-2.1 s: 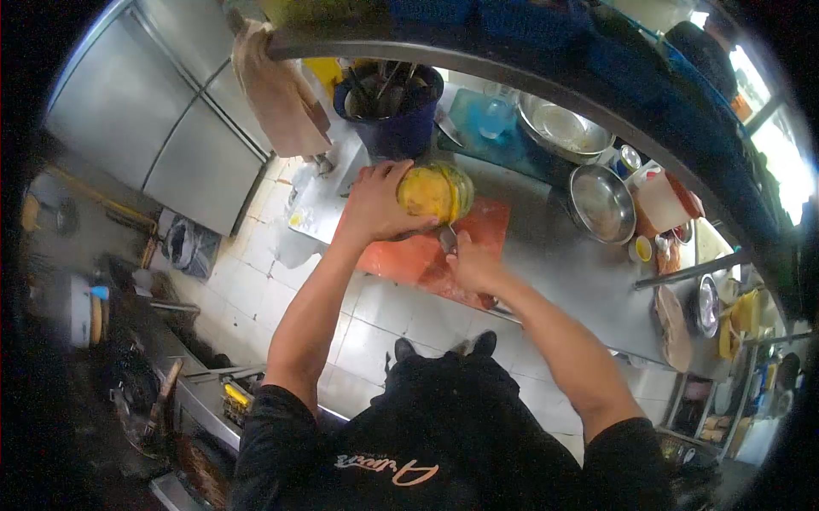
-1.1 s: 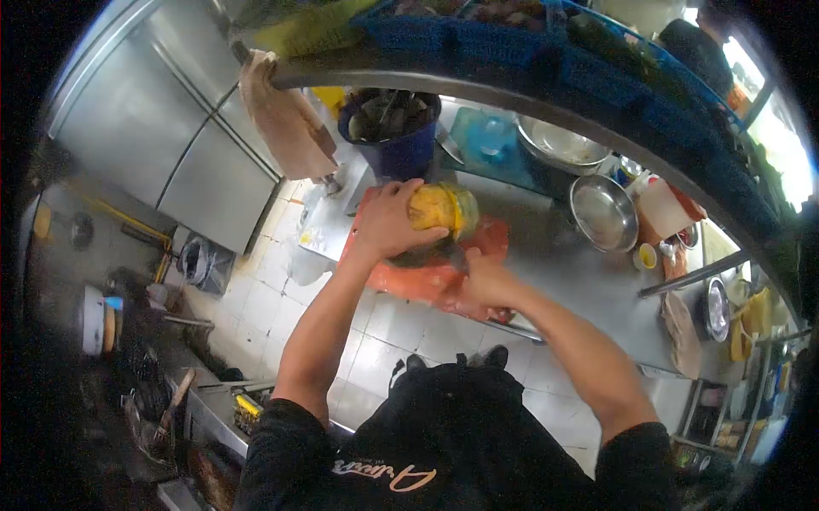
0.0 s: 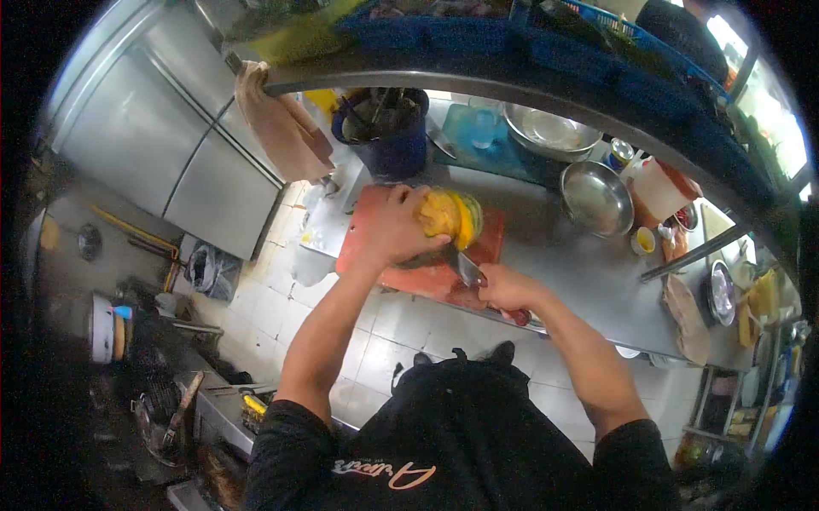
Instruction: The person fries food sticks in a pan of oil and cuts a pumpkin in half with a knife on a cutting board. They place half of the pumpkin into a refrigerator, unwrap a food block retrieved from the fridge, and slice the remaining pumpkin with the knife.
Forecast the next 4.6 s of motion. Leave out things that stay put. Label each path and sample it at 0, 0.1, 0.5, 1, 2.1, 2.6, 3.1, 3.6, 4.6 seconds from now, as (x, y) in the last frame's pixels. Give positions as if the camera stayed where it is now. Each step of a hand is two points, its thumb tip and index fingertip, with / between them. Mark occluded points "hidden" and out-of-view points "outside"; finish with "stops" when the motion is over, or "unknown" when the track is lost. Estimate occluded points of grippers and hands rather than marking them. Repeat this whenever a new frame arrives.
pumpkin half with green rind and stem: (426, 224) (430, 224) (418, 220) (355, 243) (245, 331) (189, 219) (186, 140) (263, 76) (236, 2)
large knife with red-brown handle: (468, 268) (471, 274) (478, 279) (531, 251) hidden hidden hidden hidden hidden
left hand: (440, 240)/(426, 189) (443, 241)/(431, 187) (422, 231)/(404, 182) (321, 223)/(337, 223) (222, 348)/(236, 321) (186, 270)/(161, 258) (208, 315)/(205, 314) (213, 196)/(210, 194) (279, 99)/(281, 98)
right hand: (479, 295)/(480, 289) (484, 300)/(487, 296) (504, 307)/(505, 304) (534, 306)/(543, 297) (326, 361)/(320, 344) (201, 222)/(190, 234) (195, 144)/(186, 141) (269, 98)/(255, 77) outside/(240, 2)

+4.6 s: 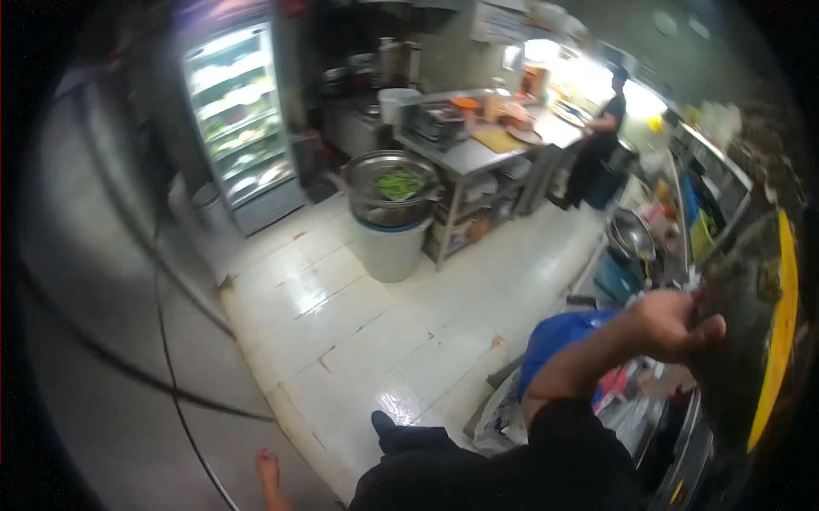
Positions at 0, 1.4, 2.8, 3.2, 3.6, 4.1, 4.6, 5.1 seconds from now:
pumpkin half with green rind and stem: (749, 330) (299, 78) hidden (235, 96) (266, 89) (252, 99) (218, 87) (210, 111)
glass chiller door: (239, 115) (239, 115) (239, 115) (239, 115) (239, 115) (237, 87) (254, 72) (249, 69)
left hand: (273, 457)/(268, 452) (195, 275)/(194, 280) unknown
right hand: (718, 314)/(741, 322) (305, 74)/(302, 70) unknown

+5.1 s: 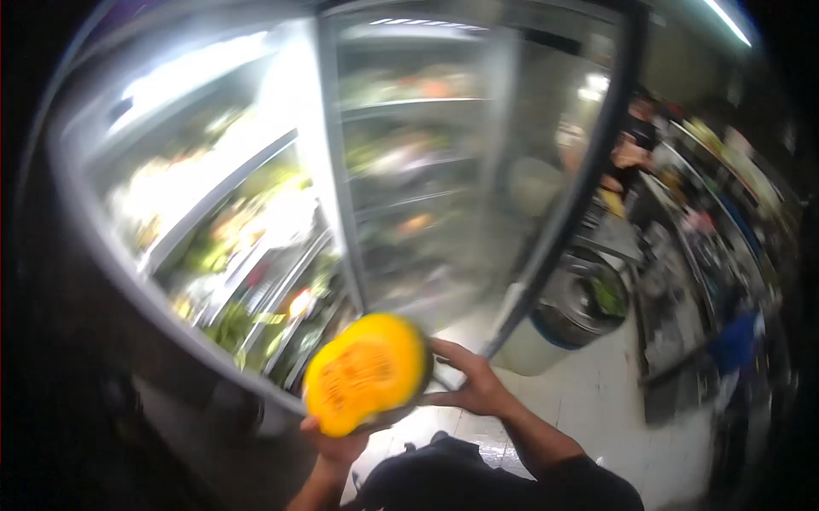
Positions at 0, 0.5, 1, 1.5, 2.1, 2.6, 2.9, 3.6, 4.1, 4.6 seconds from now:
pumpkin half with green rind and stem: (367, 374) (303, 297) (275, 252) (277, 255) (277, 255) (277, 255) (277, 255) hidden hidden hidden
glass chiller door: (467, 179) (465, 179) (458, 199) (452, 193) (284, 240) stops
left hand: (314, 416)/(345, 374) (272, 336)/(284, 312) (254, 272)/(265, 266) (289, 291)/(287, 283) (359, 436)/(354, 433) (568, 398)/(588, 411) (614, 415)/(644, 397) (639, 337)/(651, 359) (639, 352)/(649, 327) (650, 352)/(671, 343)
right hand: (436, 397)/(440, 341) (559, 256)/(554, 246) (554, 302)/(548, 290) (444, 363)/(462, 345) (591, 409)/(609, 382) (523, 438)/(544, 406) (634, 394)/(640, 386) (634, 366)/(645, 357) (661, 336)/(647, 320) (657, 372)/(647, 359)

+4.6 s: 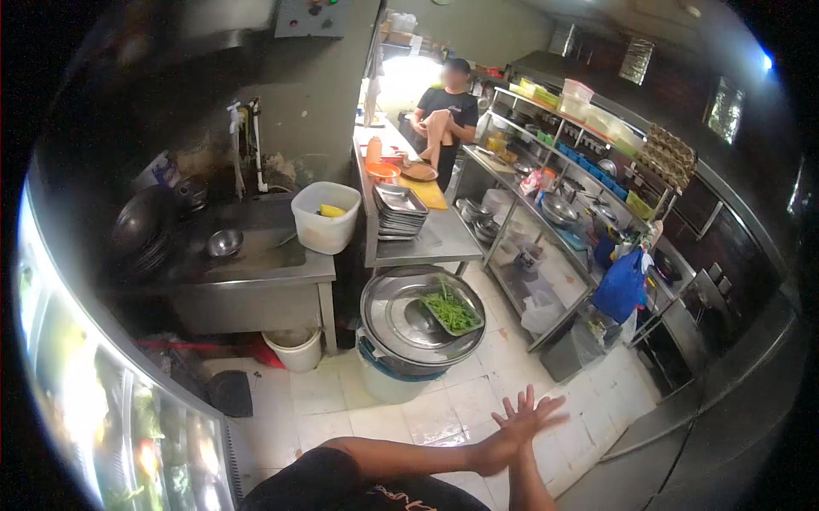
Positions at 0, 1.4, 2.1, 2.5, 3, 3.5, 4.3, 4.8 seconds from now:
left hand: (526, 444)/(555, 415) (522, 390)/(520, 332) (539, 385)/(538, 344) (555, 442)/(573, 391) (543, 413)/(553, 409) (523, 454)/(542, 399) (508, 459)/(527, 425) (541, 420)/(548, 418)
right hand: (547, 406)/(528, 392) (548, 428)/(516, 384) (538, 424)/(537, 373) (590, 411)/(574, 368) (532, 428)/(551, 388) (549, 412)/(534, 382) (538, 412)/(520, 392) (531, 430)/(547, 412)

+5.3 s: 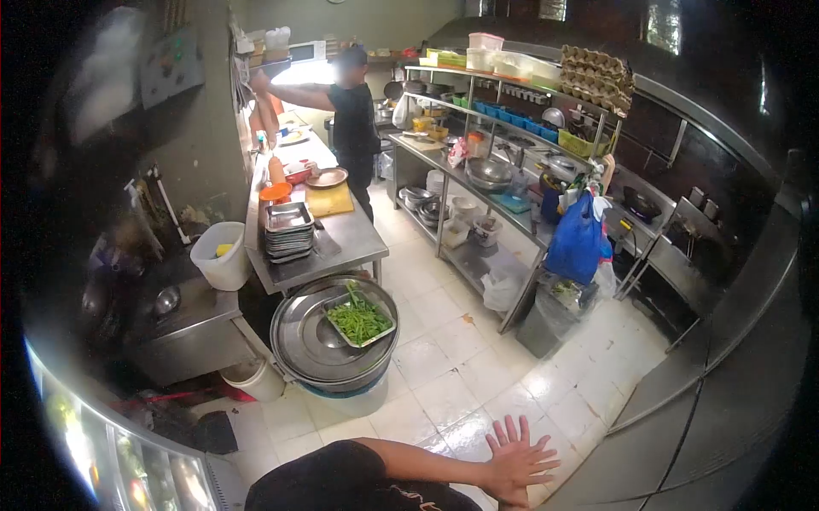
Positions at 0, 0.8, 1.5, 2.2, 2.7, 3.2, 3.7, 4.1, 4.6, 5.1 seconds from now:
long-handled wire skimmer: hidden hidden (661, 234) (661, 234) (661, 234) (665, 230) (668, 208) (655, 209) stops
left hand: (528, 497)/(557, 470) (543, 364)/(540, 355) (612, 311)/(607, 308) (642, 265)/(637, 263) (629, 244)/(622, 243) (606, 248)/(601, 251) (597, 246)/(593, 246) (627, 201)/(624, 201) (657, 171)/(658, 171) (666, 172)/(667, 169)
right hand: (550, 439)/(525, 419) (568, 485)/(570, 488) (649, 370)/(647, 374) (664, 331)/(664, 333) (655, 246)/(654, 249) (656, 236)/(656, 242) (659, 219)/(660, 219) (654, 215)/(654, 216) (658, 215)/(658, 216) (661, 218)/(660, 218)

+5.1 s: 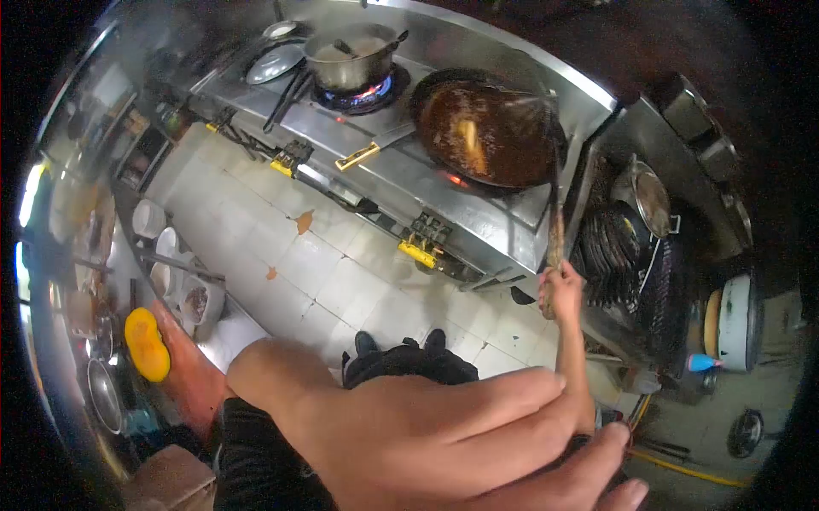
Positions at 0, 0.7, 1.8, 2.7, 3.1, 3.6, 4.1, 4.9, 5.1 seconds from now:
long-handled wire skimmer: (557, 192) (540, 189) (506, 159) hidden hidden hidden hidden hidden hidden
left hand: (592, 470)/(635, 479) (410, 284)/(402, 284) (283, 310)/(282, 314) (407, 446)/(414, 448) outside outside outside unknown
right hand: (550, 272)/(547, 267) (560, 276)/(555, 272) (465, 219)/(480, 191) (322, 421)/(306, 419) outside outside outside outside outside

